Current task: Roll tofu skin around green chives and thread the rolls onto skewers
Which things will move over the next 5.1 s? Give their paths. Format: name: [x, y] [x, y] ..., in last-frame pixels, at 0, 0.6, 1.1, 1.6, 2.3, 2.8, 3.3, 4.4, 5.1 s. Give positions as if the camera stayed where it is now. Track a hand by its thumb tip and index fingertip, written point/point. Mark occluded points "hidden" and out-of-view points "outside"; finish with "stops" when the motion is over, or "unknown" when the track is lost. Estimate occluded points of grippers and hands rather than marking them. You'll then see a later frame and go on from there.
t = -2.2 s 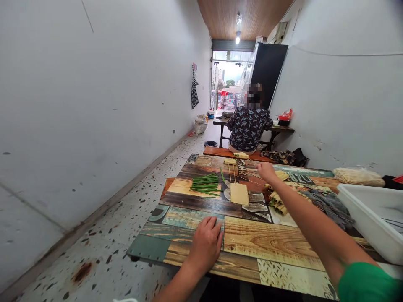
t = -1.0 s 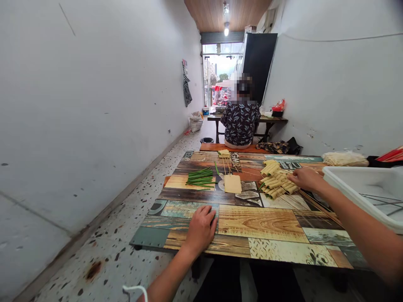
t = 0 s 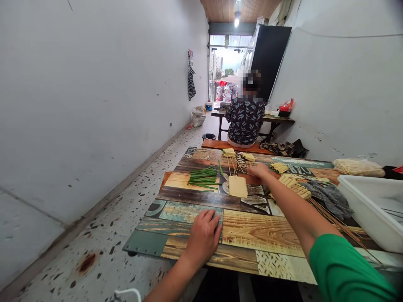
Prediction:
skewered tofu rolls: hidden [280, 187] [253, 166] [214, 147] [215, 152] stops
skewered tofu rolls: hidden hidden hidden hidden [292, 186] [293, 189] [254, 156] [250, 156] [250, 156]
skewered tofu rolls: hidden hidden hidden hidden hidden hidden hidden [289, 185] [300, 166]
right hand: [248, 168]/[253, 168] [294, 209]/[299, 209] [267, 181]/[270, 185] [211, 158]/[217, 159] [301, 197]/[304, 199] [310, 222]/[308, 217] [258, 168]/[259, 171] [312, 197]/[312, 197] [311, 180]/[312, 184]

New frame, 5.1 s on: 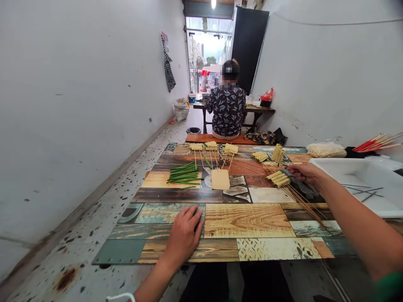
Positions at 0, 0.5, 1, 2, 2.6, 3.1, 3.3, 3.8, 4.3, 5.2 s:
skewered tofu rolls: [278, 154] [233, 141] [230, 145] stops
skewered tofu rolls: [278, 179] [278, 179] [280, 179] [260, 154] [244, 150] stops
skewered tofu rolls: [260, 156] [260, 156] [260, 156] [260, 156] [260, 156] [261, 153] [263, 143] [261, 150] stops
stack of tofu skin squares: [220, 179] [220, 179] [220, 179] [220, 179] [220, 179] [220, 179] [220, 179] [220, 179] [220, 179] [224, 194]
right hand: [287, 166]/[288, 170] [235, 155]/[238, 155] [288, 189]/[294, 191] [269, 164]/[269, 167] [258, 160]/[262, 161] [274, 165]/[274, 167] [269, 157]/[268, 160] [263, 159]/[260, 160] [249, 183]/[248, 183] [232, 209]/[233, 207]

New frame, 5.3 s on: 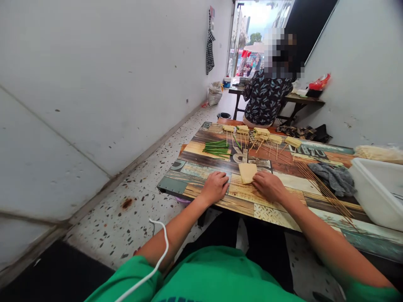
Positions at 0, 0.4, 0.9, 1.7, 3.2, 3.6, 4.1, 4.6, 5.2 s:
tofu skin sheet: [248, 172] [250, 170] [227, 175] [228, 182] stops
small bunch of green chives: hidden hidden hidden [220, 147] [220, 152] [218, 155] [219, 155] [223, 159] [237, 187]
left hand: [229, 183]/[230, 182] [229, 183]/[230, 181] [227, 197]/[228, 183] [223, 192]/[225, 182] [226, 149]/[220, 152] [223, 154]/[219, 156] [222, 154]/[218, 157] [222, 152]/[218, 154] [231, 185]/[232, 183]
right hand: [253, 181]/[255, 182] [259, 169]/[256, 173] unknown

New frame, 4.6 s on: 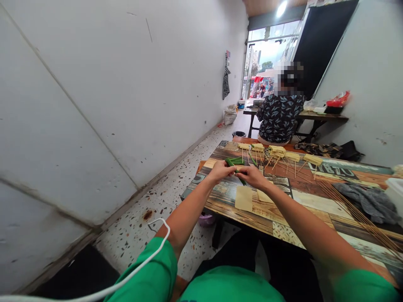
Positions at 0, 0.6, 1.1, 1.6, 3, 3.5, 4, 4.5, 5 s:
small bunch of green chives: [239, 174] [253, 203] [253, 201] [254, 192] [246, 199] [246, 202] [245, 203] [245, 204] hidden
left hand: [238, 168]/[235, 170] [247, 199]/[248, 197] [250, 196]/[255, 192] [250, 197]/[256, 190] [243, 200]/[244, 199] [244, 203]/[245, 208] [243, 208]/[244, 208] [244, 204]/[243, 207] [242, 204]/[245, 204]
right hand: [235, 174]/[235, 178] [250, 202]/[255, 207] [250, 194]/[252, 200] [252, 195]/[251, 197] [248, 202]/[246, 202] [248, 203]/[247, 209] [247, 207]/[248, 207] [247, 203]/[248, 208] [248, 203]/[249, 206]

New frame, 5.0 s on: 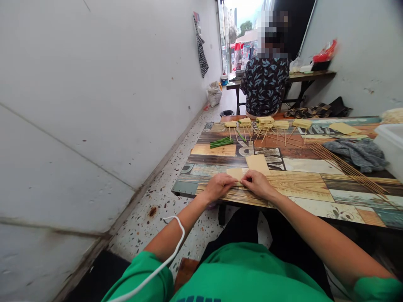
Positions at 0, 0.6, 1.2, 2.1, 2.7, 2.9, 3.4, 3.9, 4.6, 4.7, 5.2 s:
tofu skin sheet: [237, 175] [237, 176] [236, 174] [237, 175] [237, 175] [237, 175] [237, 173] [237, 173] [238, 169] [237, 166] [246, 168]
left hand: [235, 184]/[238, 183] [239, 185]/[237, 187] [238, 183]/[237, 184] [236, 182]/[236, 183] [237, 183]/[234, 186] [237, 182]/[234, 186] [235, 178]/[234, 182] [233, 176]/[233, 181] [235, 172]/[235, 172] [235, 171]/[234, 171] [236, 169]/[235, 172]
right hand: [241, 181]/[242, 183] [245, 179]/[241, 181] [238, 183]/[240, 186] [237, 183]/[241, 188] [238, 182]/[240, 185] [238, 183]/[240, 184] [238, 180]/[241, 181] [238, 175]/[240, 177] [239, 173]/[238, 171] [239, 171]/[237, 170] [289, 168]/[285, 169]

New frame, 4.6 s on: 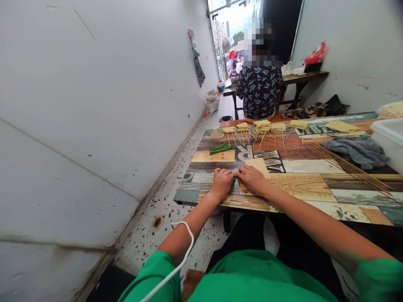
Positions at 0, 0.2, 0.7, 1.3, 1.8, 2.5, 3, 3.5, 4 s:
bamboo skewer: hidden hidden hidden [329, 156] [249, 187] [248, 178] [246, 180] [247, 184] [247, 184]
right hand: [239, 177]/[237, 176] [238, 176]/[237, 175] [288, 170]/[284, 170] [339, 169]/[337, 171] [257, 198]/[254, 196] [253, 184]/[250, 183] [250, 187]/[246, 185] [257, 195]/[252, 193] [255, 195]/[251, 194]

